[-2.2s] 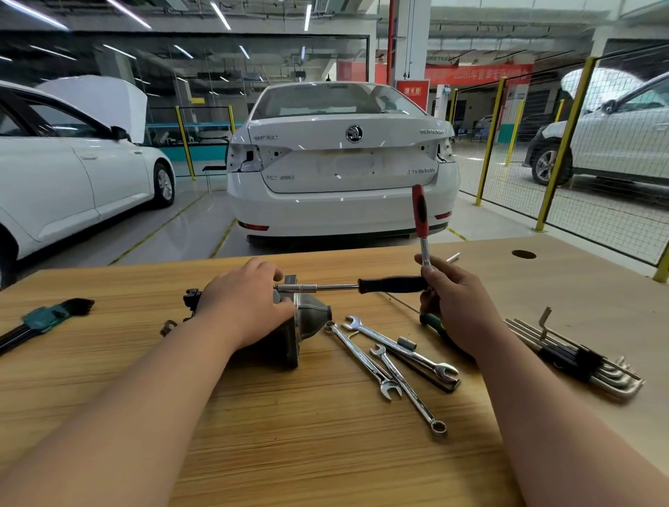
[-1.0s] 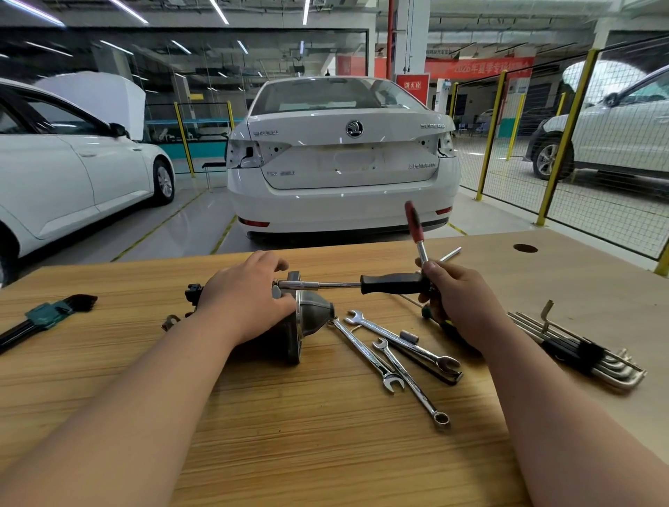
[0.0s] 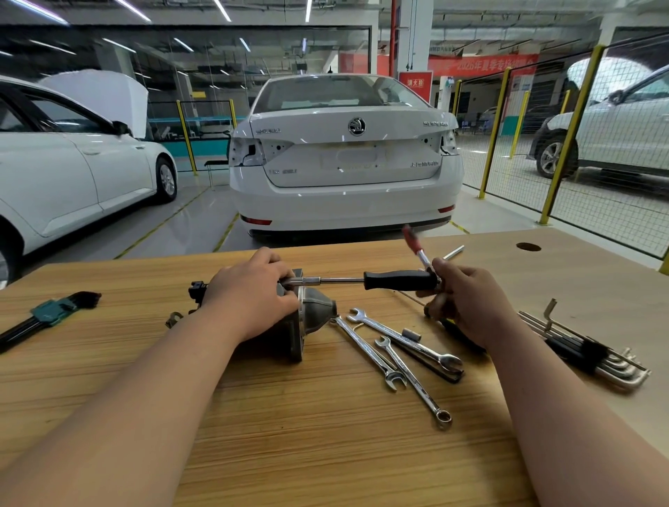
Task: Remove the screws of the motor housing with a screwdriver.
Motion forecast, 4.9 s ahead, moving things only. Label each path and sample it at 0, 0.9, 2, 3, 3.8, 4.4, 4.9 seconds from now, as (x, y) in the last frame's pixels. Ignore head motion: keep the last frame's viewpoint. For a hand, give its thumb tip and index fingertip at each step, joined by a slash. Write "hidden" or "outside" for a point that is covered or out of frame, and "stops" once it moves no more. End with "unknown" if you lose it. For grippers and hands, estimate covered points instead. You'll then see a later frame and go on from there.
left hand: (298, 289)/(296, 274) (297, 285)/(288, 286) (299, 286)/(293, 270) (297, 288)/(284, 279) (300, 288)/(290, 285) (298, 288)/(285, 288) (299, 288)/(291, 275)
right hand: (431, 260)/(419, 277) (423, 284)/(412, 274) (413, 293)/(409, 261) (421, 275)/(410, 258) (417, 294)/(403, 270) (427, 256)/(412, 277) (423, 260)/(412, 266)

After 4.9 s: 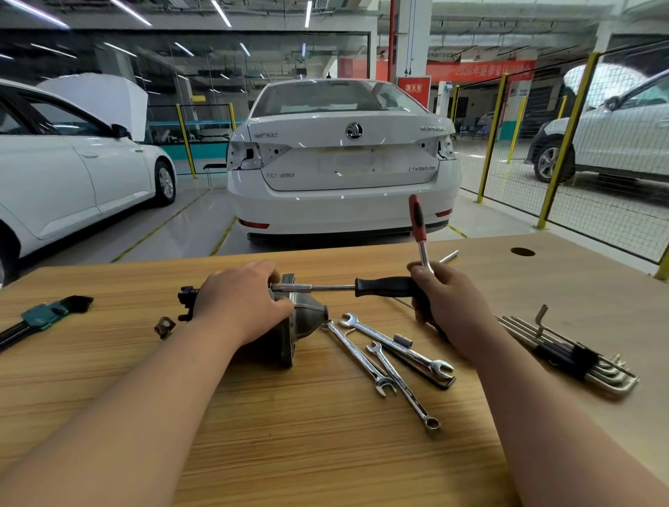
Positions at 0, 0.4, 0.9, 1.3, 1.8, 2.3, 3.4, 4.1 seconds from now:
red-handled ratchet with black socket driver: (392, 286) (391, 290) (391, 290) (391, 293) (402, 291) (415, 287) (413, 295) (396, 316)
cylindrical solenoid with black terminal cap: (219, 298) (219, 298) (219, 298) (221, 298) (223, 297) hidden (225, 303) (229, 308)
left hand: (290, 293)/(282, 280) (289, 293)/(282, 282) (290, 295)/(279, 286) (288, 289)/(284, 271) (289, 298)/(279, 276) (279, 282)/(274, 291) (318, 281)/(320, 269) (295, 331)/(265, 277)
right hand: (414, 265)/(404, 272) (403, 296)/(403, 276) (403, 278)/(404, 271) (406, 276)/(404, 277) (423, 274)/(417, 271) (438, 274)/(432, 272) (439, 278)/(430, 276) (416, 302)/(407, 297)

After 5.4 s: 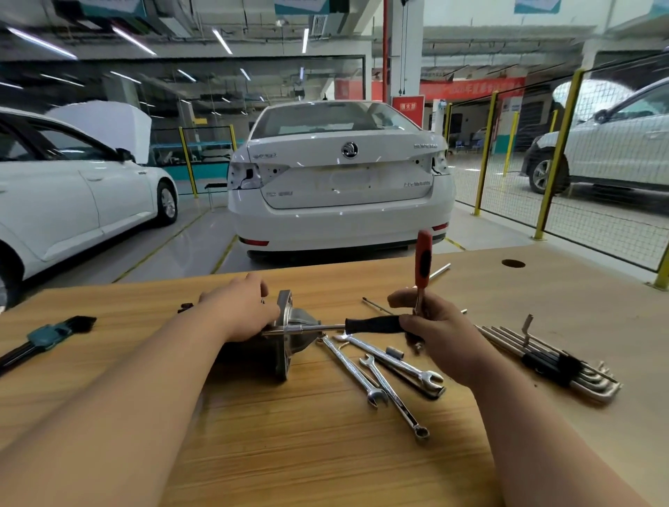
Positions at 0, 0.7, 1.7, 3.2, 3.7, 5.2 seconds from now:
left hand: (277, 304)/(264, 287) (286, 310)/(286, 314) (275, 298)/(251, 295) (293, 331)/(280, 325) (289, 342)/(281, 325) (277, 298)/(247, 293)
right hand: (397, 316)/(385, 300) (406, 292)/(390, 322) (396, 327)/(391, 297) (412, 319)/(404, 288) (408, 301)/(402, 308) (393, 330)/(394, 311)

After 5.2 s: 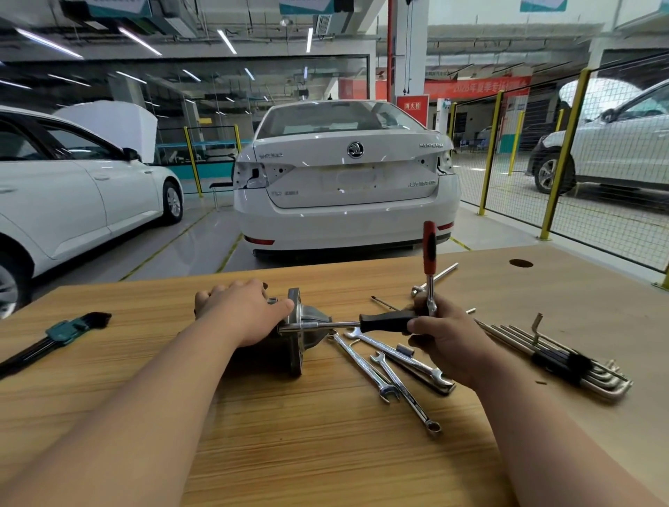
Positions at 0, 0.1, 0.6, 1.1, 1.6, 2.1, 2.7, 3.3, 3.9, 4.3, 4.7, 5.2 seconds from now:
right hand: (404, 328)/(404, 309) (406, 316)/(404, 305) (406, 306)/(400, 298) (409, 299)/(402, 299) (407, 304)/(403, 296) (406, 316)/(402, 295) (410, 304)/(406, 288) (410, 294)/(402, 291) (408, 296)/(406, 294) (407, 306)/(405, 286) (411, 301)/(409, 279) (405, 303)/(410, 286)

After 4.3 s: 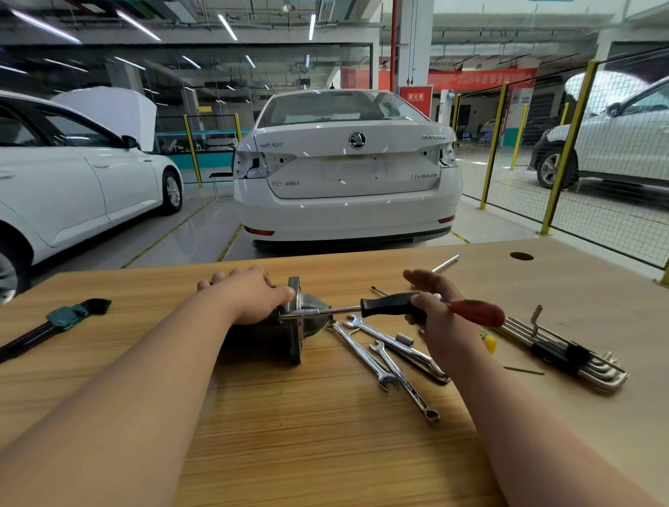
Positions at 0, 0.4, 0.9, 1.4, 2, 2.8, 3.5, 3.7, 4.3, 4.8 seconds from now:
left hand: (293, 287)/(268, 288) (291, 286)/(266, 283) (291, 286)/(270, 284) (292, 285)/(282, 282) (291, 283)/(261, 270) (291, 282)/(263, 272) (291, 284)/(263, 273) (289, 284)/(262, 272) (292, 285)/(275, 284) (290, 285)/(267, 273)

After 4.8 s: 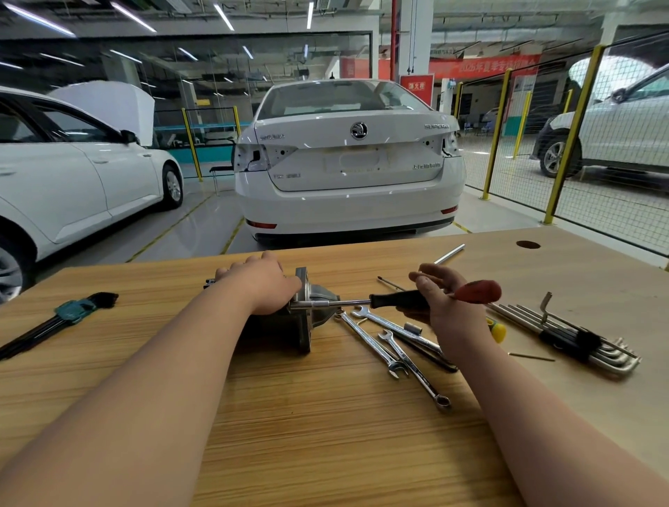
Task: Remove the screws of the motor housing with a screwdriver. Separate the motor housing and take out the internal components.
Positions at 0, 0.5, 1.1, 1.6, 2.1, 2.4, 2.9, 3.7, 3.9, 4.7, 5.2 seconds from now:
red-handled ratchet with black socket driver: (406, 299) (405, 292) (440, 294) (423, 306) (396, 327) (389, 327) (368, 329) stops
cylindrical solenoid with black terminal cap: hidden hidden (264, 300) (243, 297) hidden hidden hidden hidden (235, 285) (269, 407) (379, 350)
left hand: (298, 276)/(274, 264) (298, 276)/(273, 264) (314, 319)/(323, 268) (306, 289)/(267, 261) (299, 271)/(280, 245) (299, 272)/(280, 251) (300, 273)/(280, 254) (305, 267)/(270, 272) (282, 254)/(249, 275) (208, 304)/(223, 327) (261, 363)/(244, 335)
right hand: (414, 283)/(418, 269) (424, 264)/(414, 267) (457, 288)/(448, 274) (444, 292)/(433, 285) (407, 301)/(428, 280) (301, 281)/(310, 286) (286, 292)/(292, 312) (443, 323)/(436, 298) (422, 318)/(412, 295) (252, 431)/(252, 364) (359, 346)/(371, 307)

